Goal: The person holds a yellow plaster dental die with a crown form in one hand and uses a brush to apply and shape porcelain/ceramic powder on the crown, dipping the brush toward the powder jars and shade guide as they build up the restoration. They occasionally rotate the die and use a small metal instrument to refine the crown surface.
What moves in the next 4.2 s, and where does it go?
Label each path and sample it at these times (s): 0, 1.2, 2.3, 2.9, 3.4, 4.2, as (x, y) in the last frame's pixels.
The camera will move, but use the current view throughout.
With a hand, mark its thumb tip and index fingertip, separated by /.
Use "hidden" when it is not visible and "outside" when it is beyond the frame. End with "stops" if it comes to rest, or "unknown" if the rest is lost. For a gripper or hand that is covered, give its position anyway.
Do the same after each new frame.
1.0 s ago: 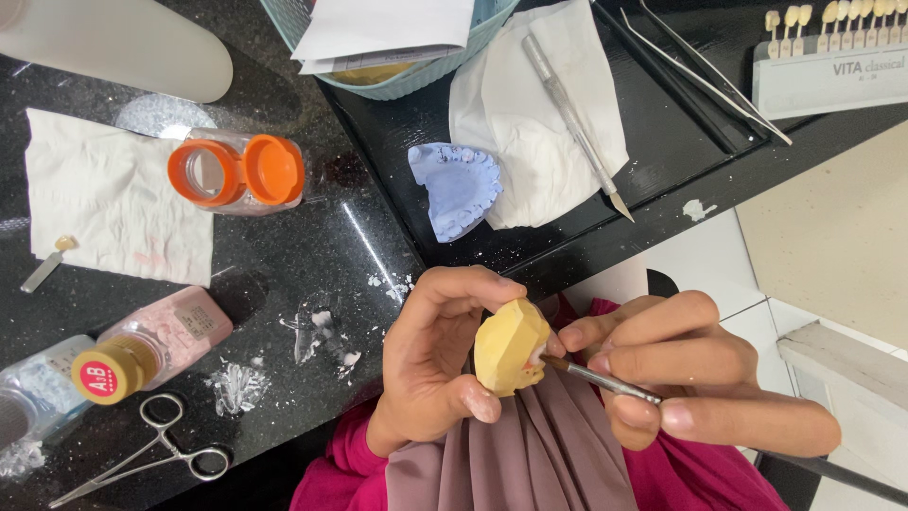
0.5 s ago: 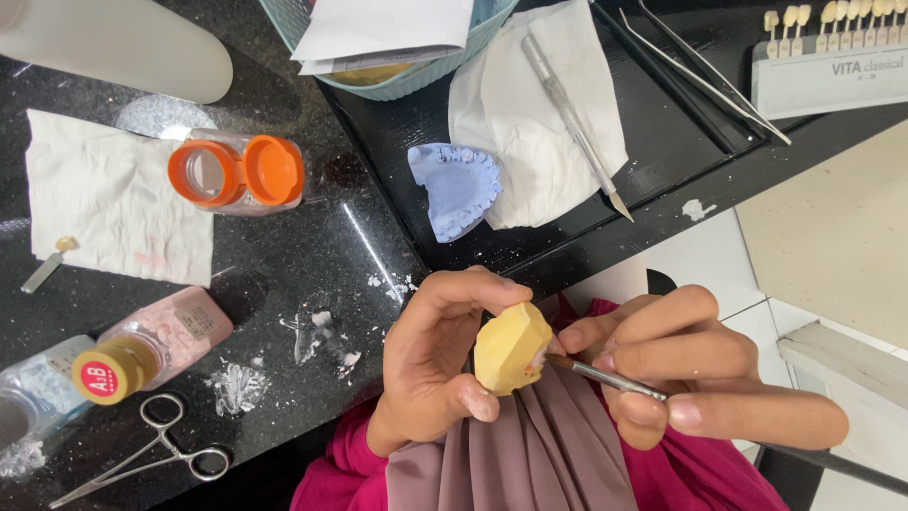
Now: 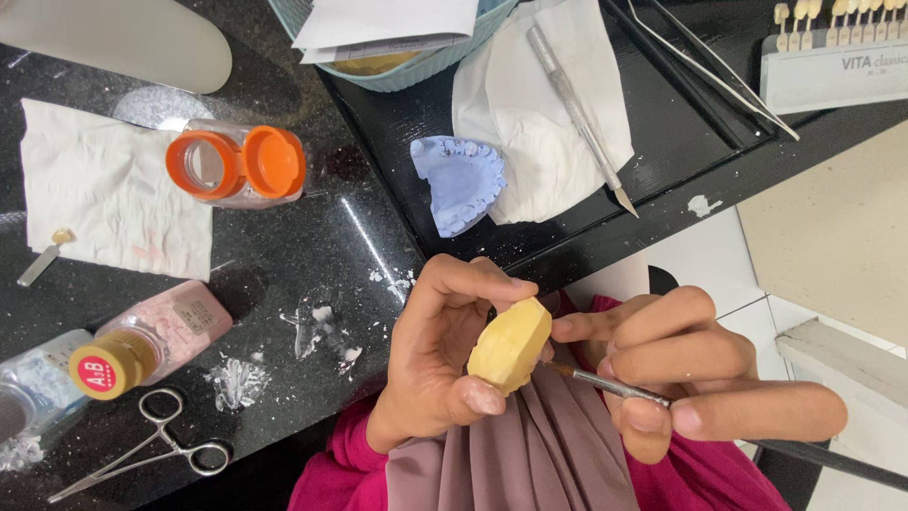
yellow plaster dental die: (509, 345) (509, 346) (513, 354) (516, 331) (526, 317) (538, 321)
black-handled brush: (724, 423) (728, 418) (729, 422) (769, 383) (704, 336) (685, 339)
left hand: (491, 399)/(515, 284) (492, 393)/(518, 287) (502, 409)/(523, 302) (500, 381)/(506, 280) (499, 333)/(511, 281) (509, 344)/(529, 289)
right hand: (628, 386)/(690, 388) (643, 381)/(693, 378) (639, 381)/(698, 386) (714, 362)/(734, 362) (602, 330)/(674, 309) (584, 323)/(657, 308)

